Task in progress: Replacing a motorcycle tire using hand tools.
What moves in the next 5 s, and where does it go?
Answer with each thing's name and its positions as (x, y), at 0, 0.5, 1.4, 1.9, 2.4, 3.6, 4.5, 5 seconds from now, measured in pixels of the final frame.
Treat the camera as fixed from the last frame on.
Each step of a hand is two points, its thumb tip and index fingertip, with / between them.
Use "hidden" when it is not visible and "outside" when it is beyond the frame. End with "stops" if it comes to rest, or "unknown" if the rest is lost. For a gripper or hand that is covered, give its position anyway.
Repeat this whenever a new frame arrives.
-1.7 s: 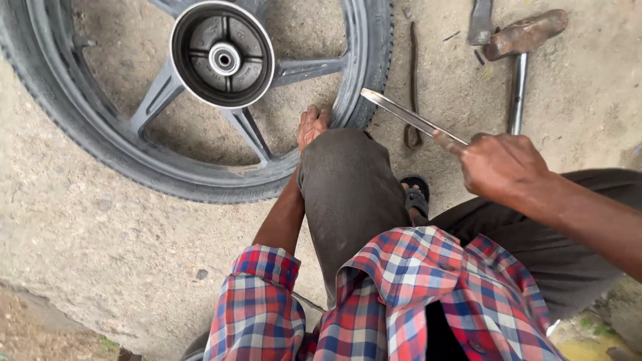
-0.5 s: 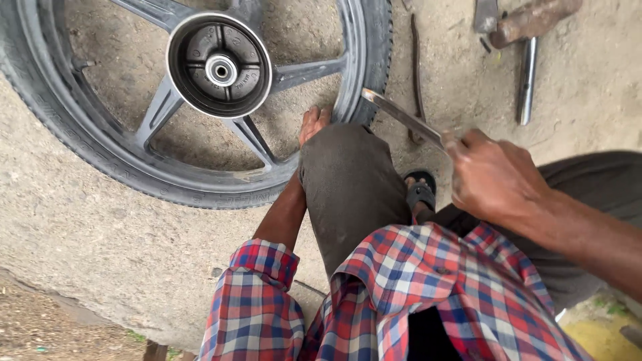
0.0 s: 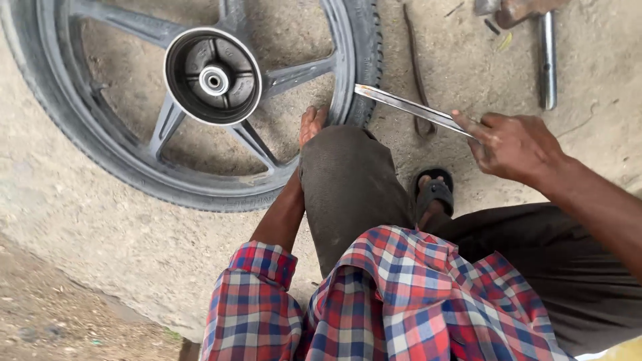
motorcycle wheel with tire: (209, 72) (227, 57) (262, 7) (262, 7) (262, 7) (262, 7) (262, 7) (224, 24)
shiny steel tire lever: (441, 120) (431, 102) (446, 90) (468, 95) (452, 81) (451, 80) (441, 90) (446, 71)
rusty sledgehammer with steel handle: (547, 35) (547, 35) (556, 50) (560, 57) outside (592, 106) (594, 43) (594, 43)
left hand: (345, 128)/(327, 107) (335, 120)/(330, 110) (489, 100)/(493, 76) (505, 98)/(510, 85) (492, 87)/(489, 79) (486, 81)/(482, 75) (459, 94)/(463, 74) (205, 137)/(177, 167)
right hand: (475, 144)/(454, 114) (459, 119)/(452, 100) unknown

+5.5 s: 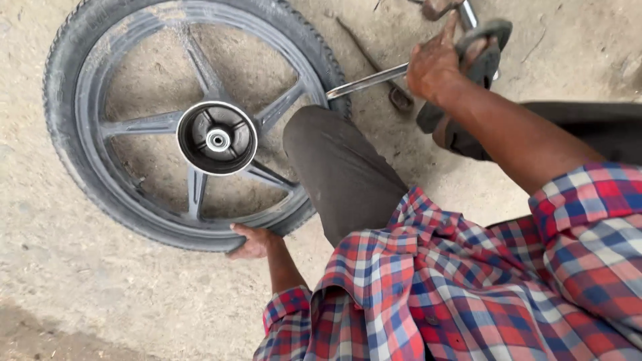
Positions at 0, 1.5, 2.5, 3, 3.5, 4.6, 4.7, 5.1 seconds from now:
motorcycle wheel with tire: (209, 128) (215, 150) stops
shiny steel tire lever: (399, 71) (397, 96) stops
rusty sledgehammer with steel handle: (465, 12) (465, 12) (511, 40) (505, 25) hidden (582, 76) (418, 85) (471, 80)
flat dark metal chisel: hidden (402, 23) (351, 62) (361, 85) (355, 75) (351, 77) (355, 79) (381, 118)
left hand: (232, 257)/(242, 256) (276, 77)/(269, 67) (397, 31)/(379, 30) (400, 66)/(374, 68) (388, 52)/(363, 64) (366, 64)/(353, 63) (365, 72)/(354, 65) (396, 106)/(383, 107)
right hand: (416, 73)/(424, 56) (382, 1)/(392, 0) (506, 67)/(528, 26) (503, 41)/(515, 31) (593, 10)/(592, 7) (407, 96)/(413, 89) (394, 108)/(400, 103) (436, 98)/(449, 100)

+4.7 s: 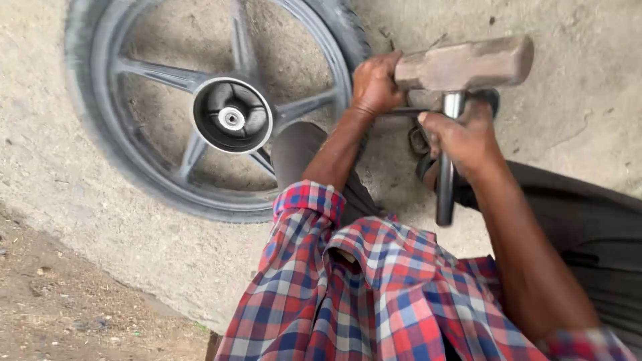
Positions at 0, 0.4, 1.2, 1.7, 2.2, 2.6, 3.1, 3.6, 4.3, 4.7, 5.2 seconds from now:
motorcycle wheel with tire: (227, 104) (227, 104) (227, 104) (227, 104) (227, 104) (233, 111) (232, 90) (235, 94) (252, 121) (241, 112) (265, 96)
shiny steel tire lever: (416, 111) (416, 111) (416, 111) (416, 111) (416, 111) (413, 111) (431, 93) (435, 124) (390, 200) (378, 201) (387, 200)
rusty sledgehammer with steel handle: (454, 100) (505, 111) (498, 139) (502, 57) (531, 48) stops
flat dark metal chisel: (386, 76) (402, 119) (387, 112) (394, 63) (426, 36) stops
left hand: (403, 72)/(395, 62) (422, 114)/(409, 111) (412, 114)/(401, 103) (424, 66)/(408, 53) (359, 28)/(361, 19) (256, 199)/(228, 216) (257, 191)/(223, 211) (254, 196)/(224, 211) (254, 198)/(222, 209) (252, 202)/(222, 215) (285, 213)/(251, 190)
right hand: (423, 115)/(430, 112) (466, 118)/(477, 124) (457, 138)/(466, 138) (484, 64)/(496, 50) (533, 47)/(565, 20) (390, 117)/(398, 98) (409, 105)/(404, 91) (395, 134)/(393, 121) (362, 193)/(368, 202) (342, 198)/(353, 191) (356, 199)/(368, 184)

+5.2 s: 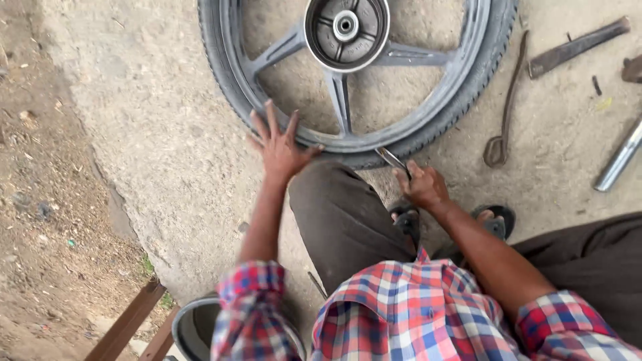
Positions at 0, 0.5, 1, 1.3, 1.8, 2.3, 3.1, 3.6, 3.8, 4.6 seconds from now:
motorcycle wheel with tire: (349, 24) (325, 25) (332, 37) (323, 17) (317, 16) (321, 35) (328, 11) (315, 28) stops
shiny steel tire lever: (421, 187) (552, 125) (581, 102) (546, 102) (524, 97) (553, 131) (512, 89) (571, 65) (568, 130) (485, 128)
left hand: (323, 152)/(296, 112) (364, 163)/(345, 121) (378, 172)/(374, 121) (381, 166)/(373, 118) (381, 166)/(368, 121) (374, 152)/(367, 117) (396, 157)/(378, 115) (403, 146)/(381, 105) (373, 166)/(350, 118) (362, 160)/(350, 130)
right hand: (396, 171)/(411, 163) (471, 111)/(489, 108) (493, 96)/(501, 98) (484, 96)/(494, 99) (463, 98)/(481, 80) (481, 120)/(495, 117) (458, 88)/(478, 89) (471, 79)/(492, 72) (489, 115)/(491, 120) (436, 131)/(457, 127)

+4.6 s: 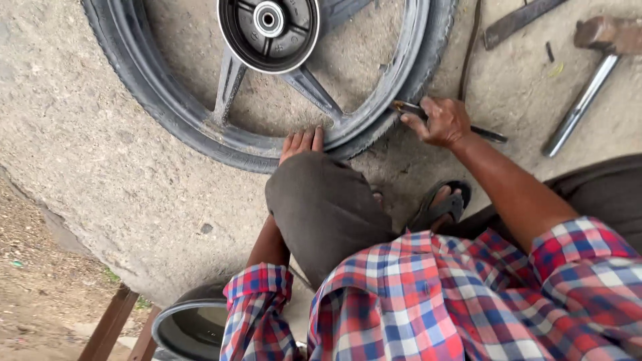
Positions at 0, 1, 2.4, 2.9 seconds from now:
motorcycle wheel with tire: (269, 20) (267, 32) (292, 21) (290, 1)
shiny steel tire lever: (448, 122) (450, 144) (416, 147) (425, 140)
left hand: (330, 153)/(316, 122) (308, 153)/(294, 123) (307, 145)/(307, 130) (306, 135)/(304, 128)
right hand: (404, 120)/(425, 115) (396, 133)/(401, 141) (382, 150)/(403, 145) (387, 153)/(407, 138)

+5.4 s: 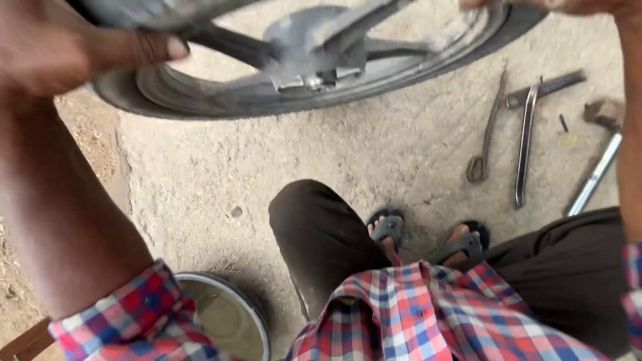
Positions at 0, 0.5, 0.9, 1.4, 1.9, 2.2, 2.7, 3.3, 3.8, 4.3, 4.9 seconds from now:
motorcycle wheel with tire: (316, 48) (357, 34) (367, 76) (376, 51) (353, 45) (373, 37) stops
shiny steel tire lever: (525, 145) (525, 145) (525, 145) (525, 145) (578, 152) (585, 152) (563, 146) hidden hidden hidden hidden
rusty tire iron with looped end: (491, 125) (491, 125) (491, 125) (491, 125) (491, 125) (491, 125) (538, 142) hidden hidden hidden hidden
left hand: (168, 39)/outside (175, 22)/(191, 9) (225, 47)/(236, 59) (320, 115)/(282, 114) (323, 132)/(284, 137) (331, 126)/(292, 127) (523, 155)/(492, 128) outside (626, 315)/(606, 321) outside unknown

